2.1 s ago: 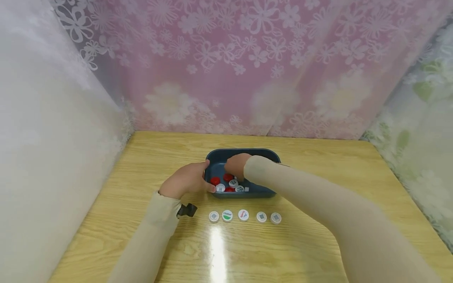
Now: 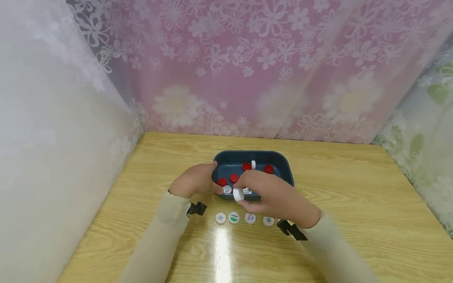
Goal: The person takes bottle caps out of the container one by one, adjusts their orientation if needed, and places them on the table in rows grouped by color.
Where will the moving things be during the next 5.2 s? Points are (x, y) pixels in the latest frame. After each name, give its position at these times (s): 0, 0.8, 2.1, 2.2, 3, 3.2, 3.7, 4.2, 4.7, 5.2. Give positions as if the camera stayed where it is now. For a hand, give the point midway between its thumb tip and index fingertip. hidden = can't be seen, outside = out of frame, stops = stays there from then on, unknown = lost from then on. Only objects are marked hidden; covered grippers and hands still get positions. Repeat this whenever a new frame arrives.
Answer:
plain white bottle cap: (239, 194) (219, 238) stops
white bottle cap with QR code: (253, 164) (253, 164) (253, 164) (253, 164) (253, 164) (253, 164) (251, 171) (245, 174) (242, 176) (238, 165)
red bottle cap: (246, 167) (246, 167) (246, 167) (246, 167) (246, 167) (246, 167) (244, 167) (239, 169) (235, 169) (232, 167)
right hand: (242, 196) (227, 237) (254, 170) (255, 168) (257, 163) (259, 165) (257, 172) (251, 174) (246, 177) (242, 170)

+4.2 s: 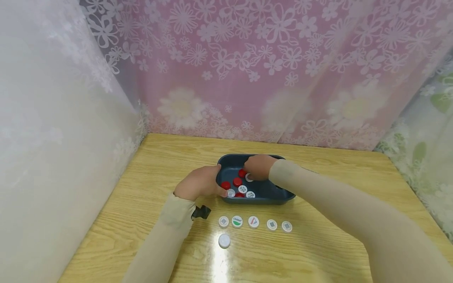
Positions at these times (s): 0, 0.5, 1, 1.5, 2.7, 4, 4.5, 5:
white bottle cap with QR code: (249, 178) (246, 180) (243, 169) (253, 177) (238, 240) stops
right hand: (254, 178) (249, 181) (246, 174) (255, 179) (245, 242) (264, 191) (257, 174) (247, 177)

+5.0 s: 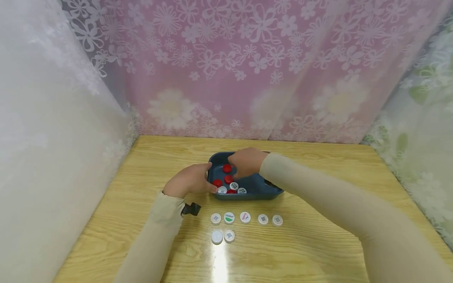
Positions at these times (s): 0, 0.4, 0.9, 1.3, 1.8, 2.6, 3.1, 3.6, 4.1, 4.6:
white bottle cap with green lettering: (234, 186) (235, 187) (237, 184) (233, 159) (263, 147) (257, 205) (254, 214) (252, 223) (250, 232) (250, 232)
right hand: (237, 174) (235, 184) (238, 182) (238, 162) (265, 151) (260, 205) (250, 227) (248, 220) (264, 165) (254, 169)

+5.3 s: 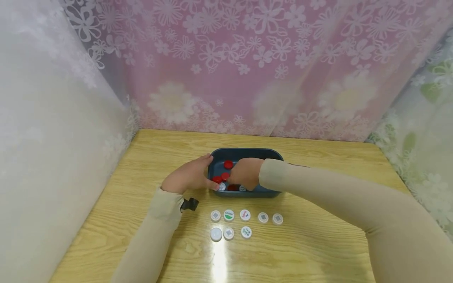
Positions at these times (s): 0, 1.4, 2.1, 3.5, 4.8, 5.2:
white bottle cap with green lettering: (243, 188) (256, 161) (262, 200) (262, 232) stops
right hand: (247, 186) (258, 165) (264, 201) (264, 174) (226, 187) (224, 186)

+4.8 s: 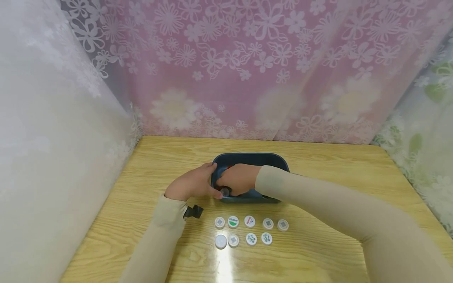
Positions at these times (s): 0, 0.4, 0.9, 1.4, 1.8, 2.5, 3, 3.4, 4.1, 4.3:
white bottle cap with QR code: (225, 192) (229, 185) (234, 177) (240, 167) (262, 176) (273, 205) (286, 241) (280, 240) stops
right hand: (230, 193) (228, 192) (228, 190) (244, 172) (263, 178) (277, 209) (290, 243) (288, 241) (269, 181) (269, 170)

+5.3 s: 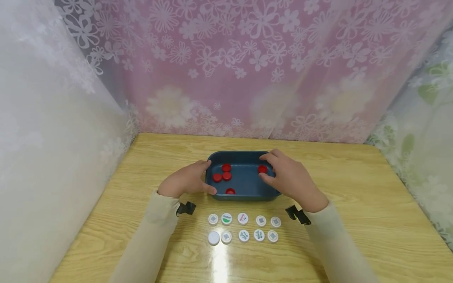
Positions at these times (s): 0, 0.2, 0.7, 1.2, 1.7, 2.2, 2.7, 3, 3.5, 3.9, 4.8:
red bottle cap: (263, 169) (263, 169) (263, 169) (260, 170) (251, 166) (240, 161) (244, 171) (240, 183) (213, 257) hidden hidden
right hand: (264, 168) (265, 168) (264, 168) (267, 169) (263, 173) (243, 165) (247, 173) (241, 189) (221, 251) (220, 263) (220, 257)

